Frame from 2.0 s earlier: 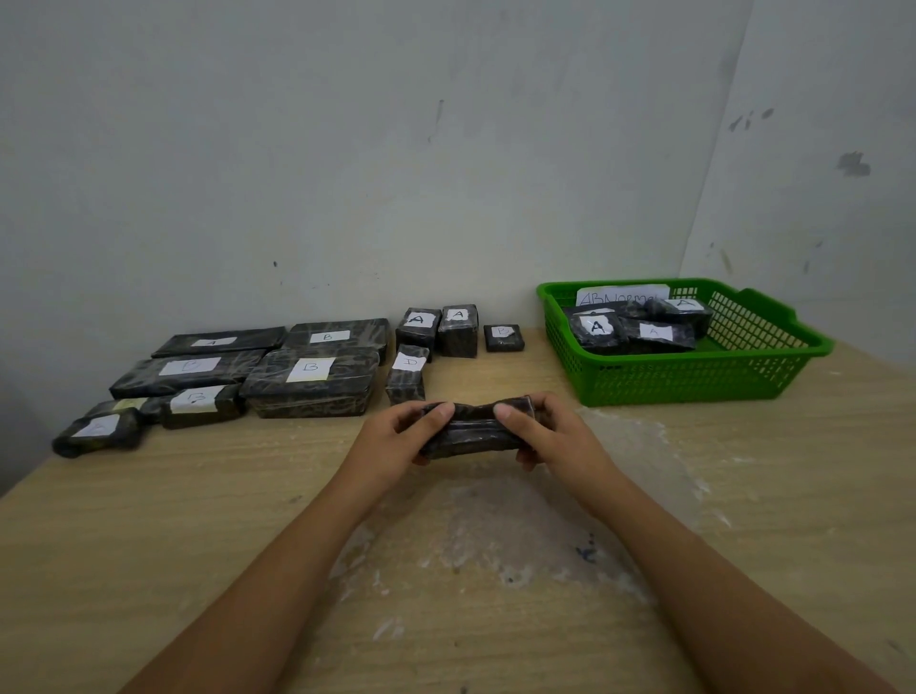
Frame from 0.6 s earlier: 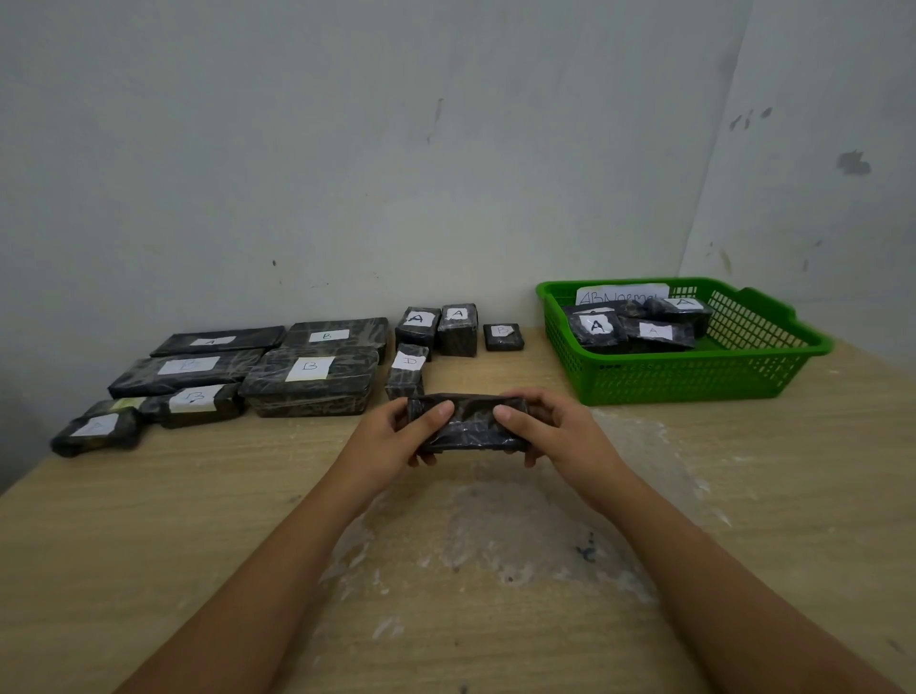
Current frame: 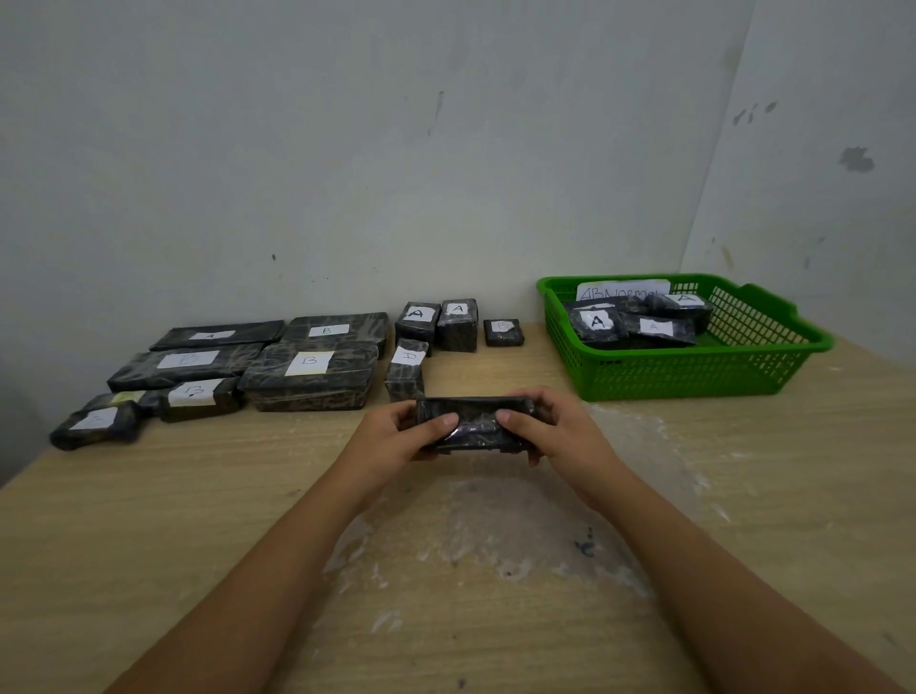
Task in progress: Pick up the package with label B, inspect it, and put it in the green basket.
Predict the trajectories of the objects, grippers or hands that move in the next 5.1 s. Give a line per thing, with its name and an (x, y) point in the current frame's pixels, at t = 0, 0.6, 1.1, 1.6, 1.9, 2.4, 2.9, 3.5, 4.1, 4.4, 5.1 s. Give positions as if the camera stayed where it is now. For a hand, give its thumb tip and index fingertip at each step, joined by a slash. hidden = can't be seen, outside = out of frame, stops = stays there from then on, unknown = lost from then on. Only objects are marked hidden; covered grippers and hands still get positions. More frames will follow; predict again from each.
black wrapped package labeled B with dots: (477, 424) (481, 428) (473, 427) (468, 420) (465, 419) (459, 419) (464, 422) (462, 427) (459, 426) (456, 418) (477, 436)
left hand: (455, 419)/(450, 415) (454, 416)/(456, 408) (449, 419)/(449, 402) (453, 411)/(447, 395) (456, 384)/(460, 386) (465, 404)/(457, 407) (460, 407)/(455, 412) (459, 413)/(459, 415) (453, 411)/(454, 409) (443, 395)/(440, 371) (469, 443)/(446, 360)
right hand: (497, 415)/(503, 404) (491, 414)/(509, 408) (502, 424)/(503, 404) (488, 422)/(507, 380) (482, 426)/(491, 381) (483, 409)/(470, 397) (477, 418)/(469, 410) (483, 409)/(473, 417) (471, 427)/(470, 416) (473, 432)/(471, 412) (488, 412)/(497, 384)

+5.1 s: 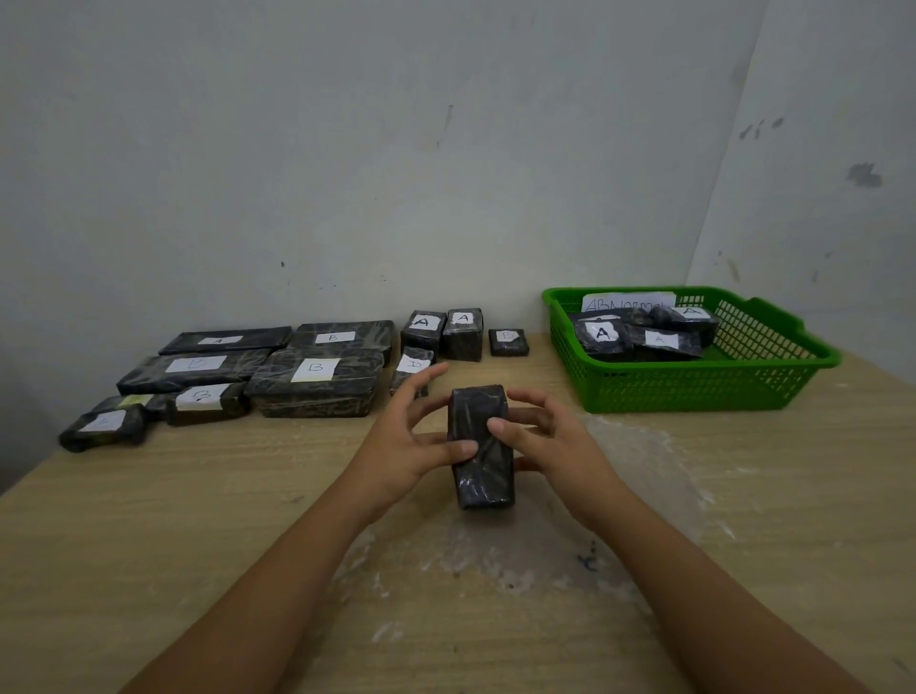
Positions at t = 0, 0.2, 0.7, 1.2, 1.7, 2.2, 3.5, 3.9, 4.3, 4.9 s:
black wrapped package labeled B with dots: (481, 446) (488, 450) (484, 428) (469, 426) (471, 432) (472, 438) (488, 427) (502, 429) (505, 415) (554, 422)
left hand: (473, 453)/(451, 370) (478, 457)/(456, 369) (469, 396)/(482, 407) (463, 395)/(479, 407) (474, 412)/(469, 424) (472, 415)/(465, 430) (492, 454)/(468, 419) (484, 424)/(482, 423) (486, 432)/(480, 419) (543, 374)/(543, 374)
right hand: (492, 423)/(501, 394) (496, 431)/(496, 408) (492, 441)/(507, 405) (479, 438)/(494, 404) (490, 417)/(472, 410) (492, 418)/(473, 426) (541, 369)/(521, 395) (530, 387)/(532, 397) (532, 386)/(530, 384) (564, 378)/(568, 364)

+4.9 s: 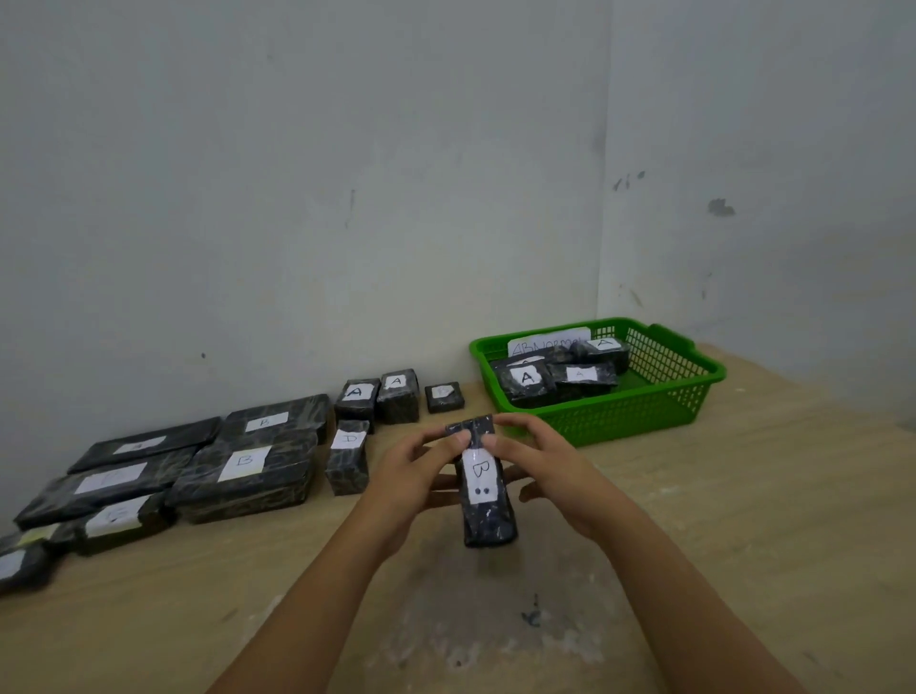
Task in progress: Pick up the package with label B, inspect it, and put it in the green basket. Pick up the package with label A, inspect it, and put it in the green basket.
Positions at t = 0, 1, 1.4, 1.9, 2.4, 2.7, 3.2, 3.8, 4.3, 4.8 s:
black wrapped package labeled B with dots: (482, 479) (633, 357) (644, 363) (633, 370) stops
narrow black wrapped package labeled A: (348, 456) (348, 456) (348, 456) (348, 456) (348, 456) (351, 444) (373, 438) (432, 472) (427, 498) (426, 490)
left hand: (465, 435)/(468, 433) (559, 384)/(538, 364) (554, 384)/(535, 367) (541, 374)/(532, 366) (433, 446)/(429, 433) (362, 455)/(341, 444) (378, 460)/(358, 437) (437, 524)/(409, 457) (390, 490)/(381, 471) (396, 498)/(392, 483)
right hand: (483, 436)/(489, 420) (626, 365)/(650, 360) (647, 373)/(664, 364) (631, 357)/(659, 362) (493, 400)/(501, 405) (423, 512)/(419, 500) (429, 504)/(424, 488) (437, 477)/(438, 460) (427, 487)/(432, 466) (426, 490)/(436, 455)

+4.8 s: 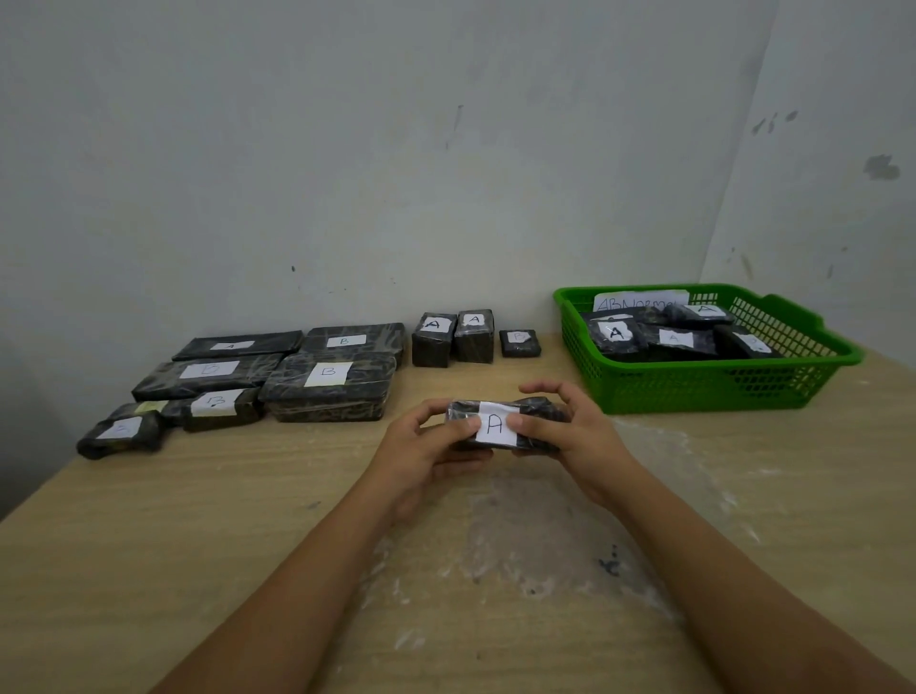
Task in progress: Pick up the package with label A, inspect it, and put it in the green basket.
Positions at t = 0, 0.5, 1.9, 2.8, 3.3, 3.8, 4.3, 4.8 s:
narrow black wrapped package labeled A: (504, 426) (502, 415) (494, 418) (493, 419) (497, 422) (495, 415) stops
left hand: (478, 427)/(473, 413) (474, 415)/(464, 397) (472, 409)/(465, 398) (477, 414)/(458, 402) (478, 417)/(465, 408) (476, 414)/(467, 407) (468, 419)/(465, 415) (469, 408)/(471, 410)

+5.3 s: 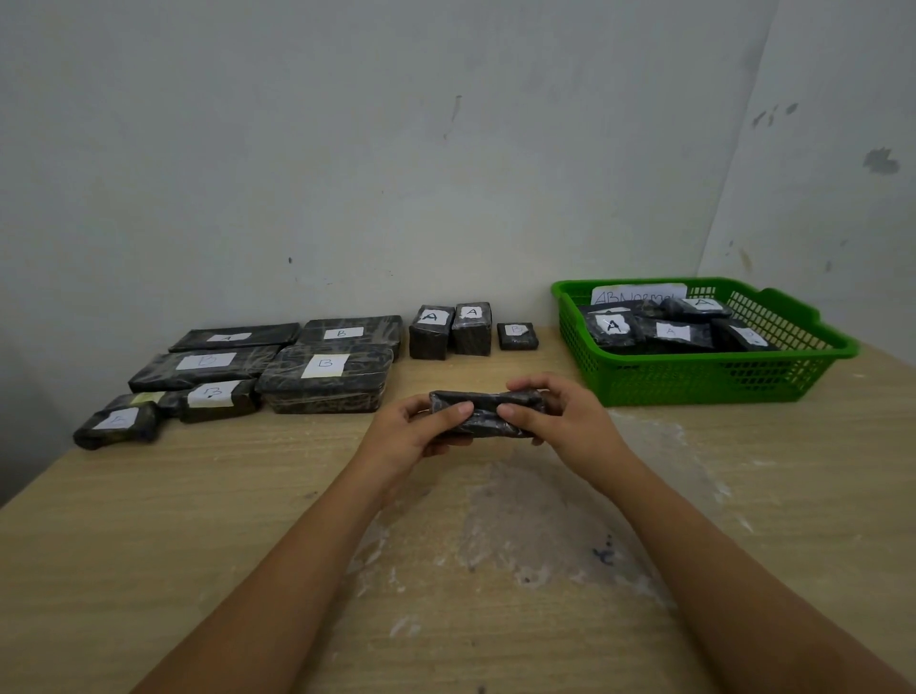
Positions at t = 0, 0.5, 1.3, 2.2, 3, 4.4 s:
left hand: (471, 407)/(464, 403) (471, 408)/(461, 392) (470, 398)/(465, 394) (468, 414)/(465, 396) (441, 376)/(448, 394) (469, 405)/(457, 398)
right hand: (500, 410)/(507, 390) (511, 407)/(508, 385) (507, 407)/(509, 388) (483, 423)/(512, 397) (495, 414)/(505, 382) (493, 401)/(508, 396)

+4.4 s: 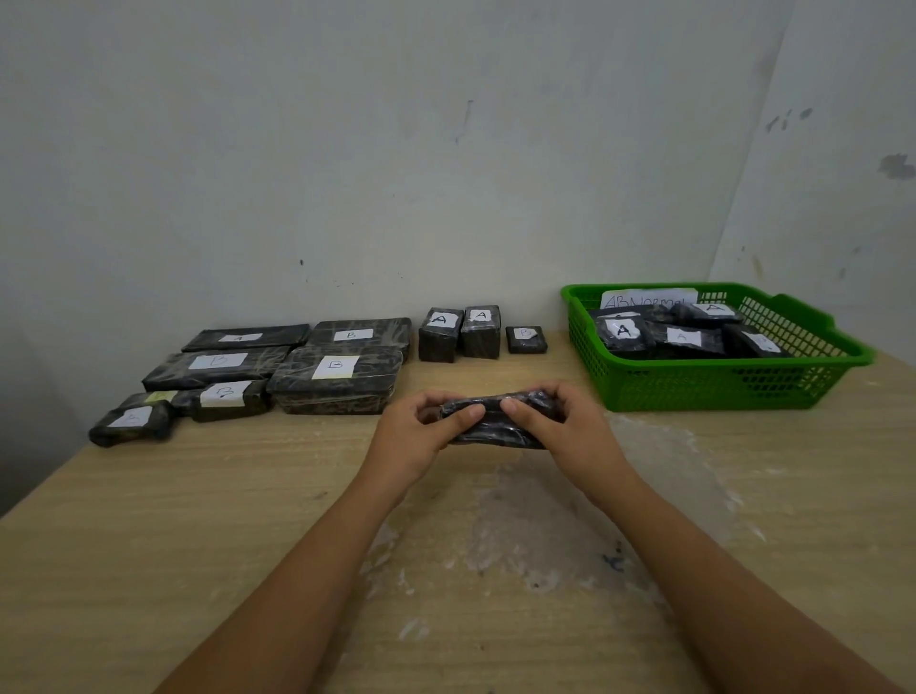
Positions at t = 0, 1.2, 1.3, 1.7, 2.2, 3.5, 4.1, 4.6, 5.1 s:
left hand: (478, 408)/(466, 401) (477, 406)/(471, 397) (479, 408)/(475, 403) (471, 408)/(468, 408) (470, 402)/(466, 417) (484, 420)/(478, 414) (472, 411)/(467, 405) (468, 393)/(475, 392) (477, 395)/(485, 401)
right hand: (503, 405)/(517, 400) (527, 386)/(532, 392) (528, 388)/(531, 397) (516, 402)/(520, 399) (511, 401)/(522, 398) (506, 424)/(532, 413) (526, 400)/(527, 396) (506, 417)/(511, 376) (494, 417)/(489, 388)

